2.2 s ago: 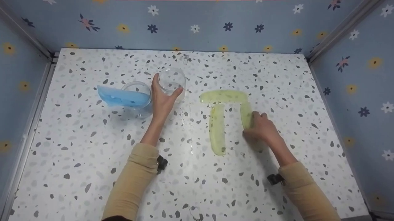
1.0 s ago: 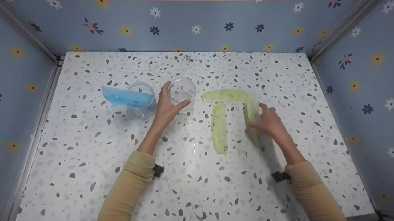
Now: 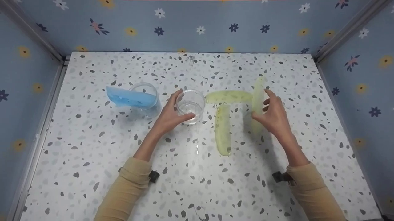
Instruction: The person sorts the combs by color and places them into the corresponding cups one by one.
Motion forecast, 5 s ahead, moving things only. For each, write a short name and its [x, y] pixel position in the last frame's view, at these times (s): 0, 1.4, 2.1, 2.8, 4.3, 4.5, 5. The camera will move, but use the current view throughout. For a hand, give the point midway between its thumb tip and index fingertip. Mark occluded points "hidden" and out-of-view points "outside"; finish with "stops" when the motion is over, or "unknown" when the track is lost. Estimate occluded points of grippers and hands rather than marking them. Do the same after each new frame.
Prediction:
clear plastic cup: [191, 106] [198, 116] [200, 117] [202, 119] stops
translucent green comb: [258, 104] [233, 89] [213, 91] [203, 104] [196, 112] stops
left hand: [184, 99] [192, 110] [195, 113] stops
right hand: [255, 98] [230, 85] [208, 91] [200, 103] [221, 99] [222, 104] [221, 112]

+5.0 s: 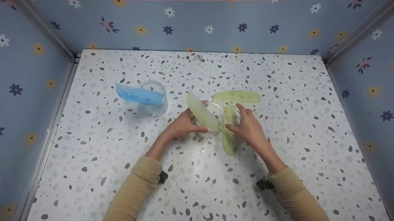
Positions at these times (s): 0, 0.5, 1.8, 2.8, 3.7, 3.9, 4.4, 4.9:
translucent green comb: [229, 130] [228, 129] [228, 129] [228, 126] [234, 116] [234, 113] [235, 104] [238, 94]
right hand: [227, 112] [224, 118] [224, 121] [225, 123] [231, 114] [230, 112] [233, 103] [236, 93]

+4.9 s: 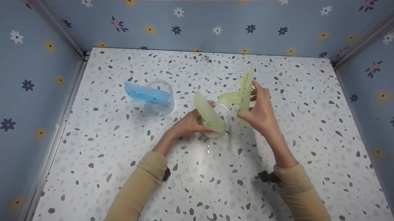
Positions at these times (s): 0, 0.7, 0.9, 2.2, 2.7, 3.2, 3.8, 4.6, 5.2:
translucent green comb: [246, 95] [241, 87] [236, 90] [208, 112] stops
right hand: [244, 94] [237, 87] [232, 87] [220, 97] [231, 92] [235, 90] [233, 96] [231, 99] [230, 99]

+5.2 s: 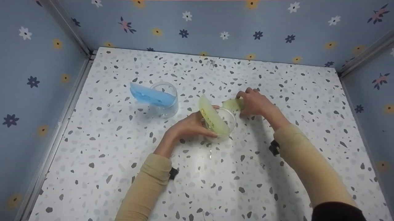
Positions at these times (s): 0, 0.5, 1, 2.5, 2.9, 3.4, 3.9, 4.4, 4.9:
translucent green comb: [243, 104] [243, 105] [246, 101] [264, 80] [270, 77] [267, 73] [250, 84] [235, 96] [228, 104]
right hand: [234, 104] [235, 104] [239, 100] [260, 73] [266, 69] [261, 66] [246, 76] [231, 89] [225, 96]

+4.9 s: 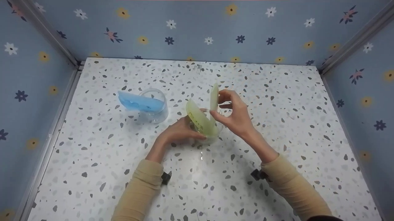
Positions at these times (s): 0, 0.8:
translucent green comb: [214, 107] [204, 110]

